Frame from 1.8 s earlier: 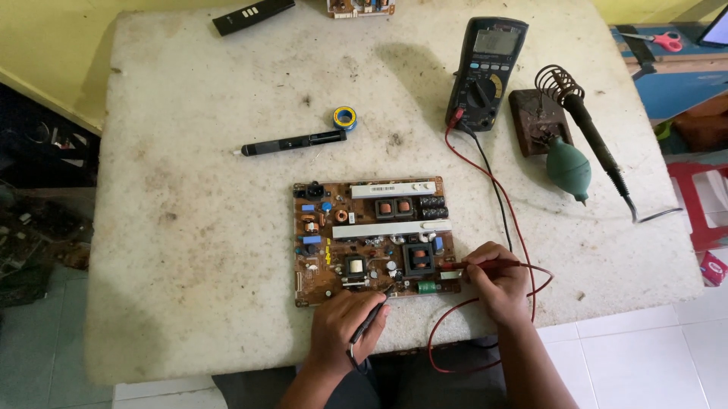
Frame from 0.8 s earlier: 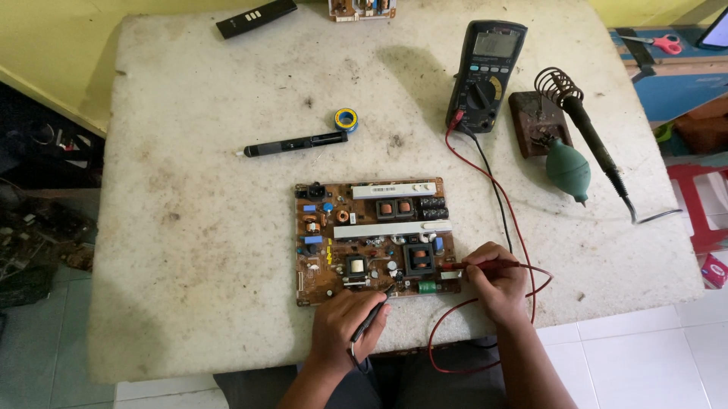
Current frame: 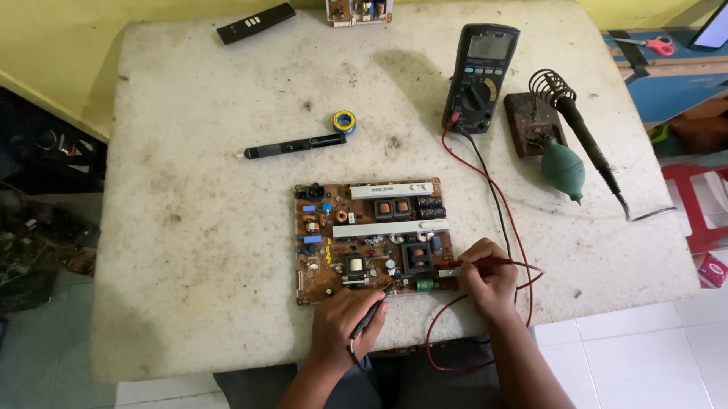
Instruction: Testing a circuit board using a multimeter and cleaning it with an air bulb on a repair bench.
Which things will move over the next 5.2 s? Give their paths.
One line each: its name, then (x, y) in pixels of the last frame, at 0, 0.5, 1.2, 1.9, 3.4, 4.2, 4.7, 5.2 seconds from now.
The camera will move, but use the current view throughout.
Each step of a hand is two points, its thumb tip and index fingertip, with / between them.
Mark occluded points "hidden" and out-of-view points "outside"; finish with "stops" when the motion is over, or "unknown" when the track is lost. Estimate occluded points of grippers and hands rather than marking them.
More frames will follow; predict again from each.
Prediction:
large circuit board, brown top and green underside: (373, 240) (373, 240) (373, 240) (373, 240) (373, 240) (373, 240) (382, 237) (394, 225)
red multimeter probe: (472, 262) (472, 262) (516, 215) (504, 211) (517, 243) stops
black multimeter probe: (367, 316) (367, 318) (366, 319) (249, 262) (258, 252) (257, 276) stops
left hand: (385, 305)/(384, 296) (387, 305)/(384, 295) (386, 306)/(385, 298) (267, 248)/(264, 257) (265, 256)/(267, 249) (353, 179)/(294, 181) (335, 177)/(298, 195) (320, 168)/(315, 171)
right hand: (468, 263)/(465, 263) (468, 264)/(465, 263) (506, 217)/(506, 213) (492, 212)/(493, 209) (638, 394)/outside (451, 211)/(461, 194) (455, 198)/(453, 198) (482, 187)/(480, 187)

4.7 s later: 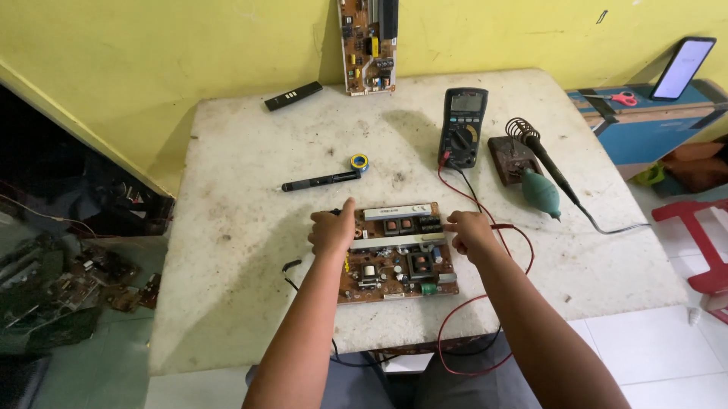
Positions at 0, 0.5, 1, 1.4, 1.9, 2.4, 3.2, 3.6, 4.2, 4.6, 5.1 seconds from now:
large circuit board, brown top and green underside: (390, 252) (399, 240) (406, 193) (396, 199) (392, 181) (396, 243) (397, 251) (390, 252) stops
green rubber air bulb: (540, 193) (540, 193) (540, 193) (540, 193) (540, 193) (540, 193) (540, 193) (540, 193) (540, 193) (537, 193) (564, 251)
left hand: (351, 202)/(321, 221) (340, 195)/(336, 199) (347, 179)/(337, 166) (327, 194)/(320, 181) (328, 164)/(319, 159) (324, 273)/(324, 264) (336, 307)/(347, 286) (262, 290)/(255, 273) (281, 269)/(275, 251) (275, 224)/(267, 234) (272, 222)/(269, 237)
right hand: (451, 220)/(451, 222) (470, 208)/(469, 209) (493, 183)/(488, 181) (476, 184)/(471, 183) (472, 166)/(467, 166) (483, 253)/(472, 248) (468, 278)/(478, 270) (494, 272)/(496, 274) (558, 278)/(555, 286) (524, 214)/(557, 185) (544, 253)/(587, 238)

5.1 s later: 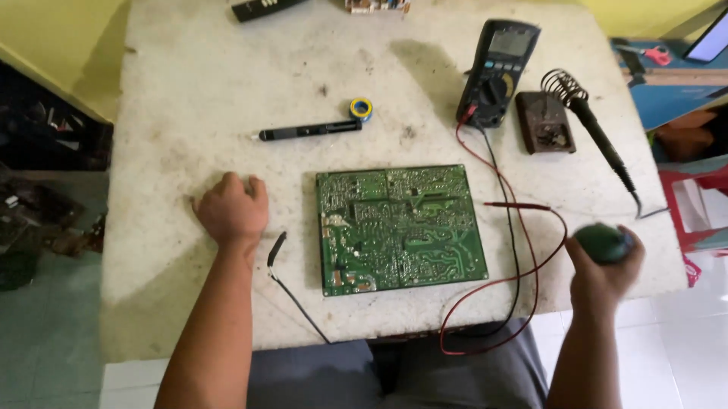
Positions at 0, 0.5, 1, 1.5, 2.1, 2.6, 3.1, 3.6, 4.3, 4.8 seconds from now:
green rubber air bulb: (602, 243) (538, 267) (505, 270) (416, 256) (370, 248) (337, 246) (351, 192) (340, 170) (354, 159) (380, 161)
right hand: (571, 238)/(624, 227) (512, 284)/(546, 245) (490, 267)/(513, 266) (395, 267)/(415, 239) (359, 256)/(382, 246) (324, 264)/(348, 234) (336, 203)/(355, 183) (327, 182)/(344, 160) (334, 171)/(361, 144) (370, 166)/(390, 156)

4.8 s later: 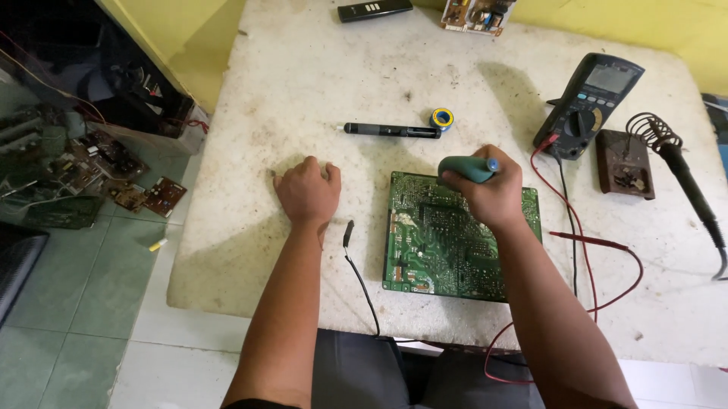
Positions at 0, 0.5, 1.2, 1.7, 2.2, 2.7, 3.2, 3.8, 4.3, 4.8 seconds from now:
green rubber air bulb: (465, 169) (512, 172) (510, 171) (539, 173) (537, 168) (558, 170) (566, 175) (571, 183) (575, 200) (575, 217)
right hand: (447, 174)/(469, 168) (482, 179)/(509, 163) (484, 182)/(514, 159) (518, 174)/(542, 160) (520, 170)/(550, 164) (539, 172)/(569, 172) (548, 172)/(573, 176) (547, 181)/(575, 183) (549, 200)/(568, 193) (556, 217)/(575, 210)

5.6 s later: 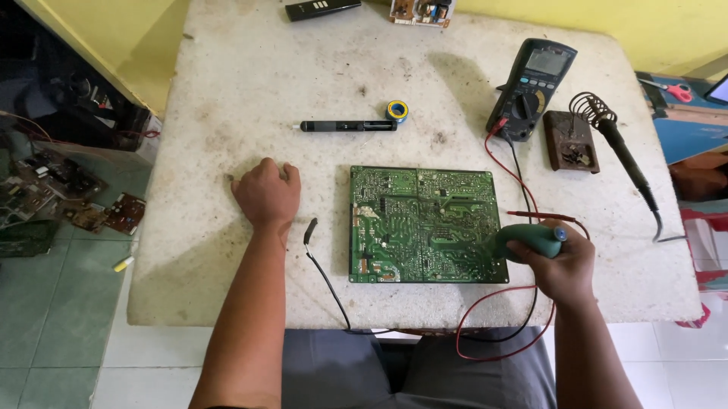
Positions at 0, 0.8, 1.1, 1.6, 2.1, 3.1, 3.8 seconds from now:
green rubber air bulb: (528, 242) (535, 246) (540, 247) (523, 252) (502, 257) (503, 256) (424, 253)
right hand: (512, 247)/(529, 234) (517, 255)/(539, 234) (522, 257)/(542, 242) (496, 260)/(523, 244) (474, 265)/(499, 260) (474, 267)/(493, 250) (401, 268)/(422, 257)

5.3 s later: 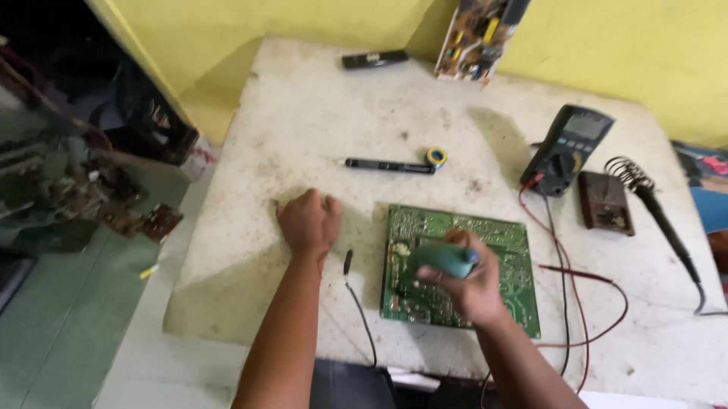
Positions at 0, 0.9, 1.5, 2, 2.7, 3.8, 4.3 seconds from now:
green rubber air bulb: (441, 260) (493, 248) (490, 262) (494, 265) (457, 182) (486, 168) (486, 168)
left hand: (331, 196)/(321, 207) (330, 197)/(323, 208) (330, 197)/(324, 210) (331, 196)/(323, 209) (330, 197)/(322, 208) (327, 196)/(320, 207) (327, 265)/(336, 243)
right hand: (409, 274)/(433, 252) (487, 261)/(491, 224) (548, 234)/(487, 247) (548, 230)/(491, 250) (467, 157)/(457, 175) (491, 323)/(485, 330) (569, 297)/(579, 285)

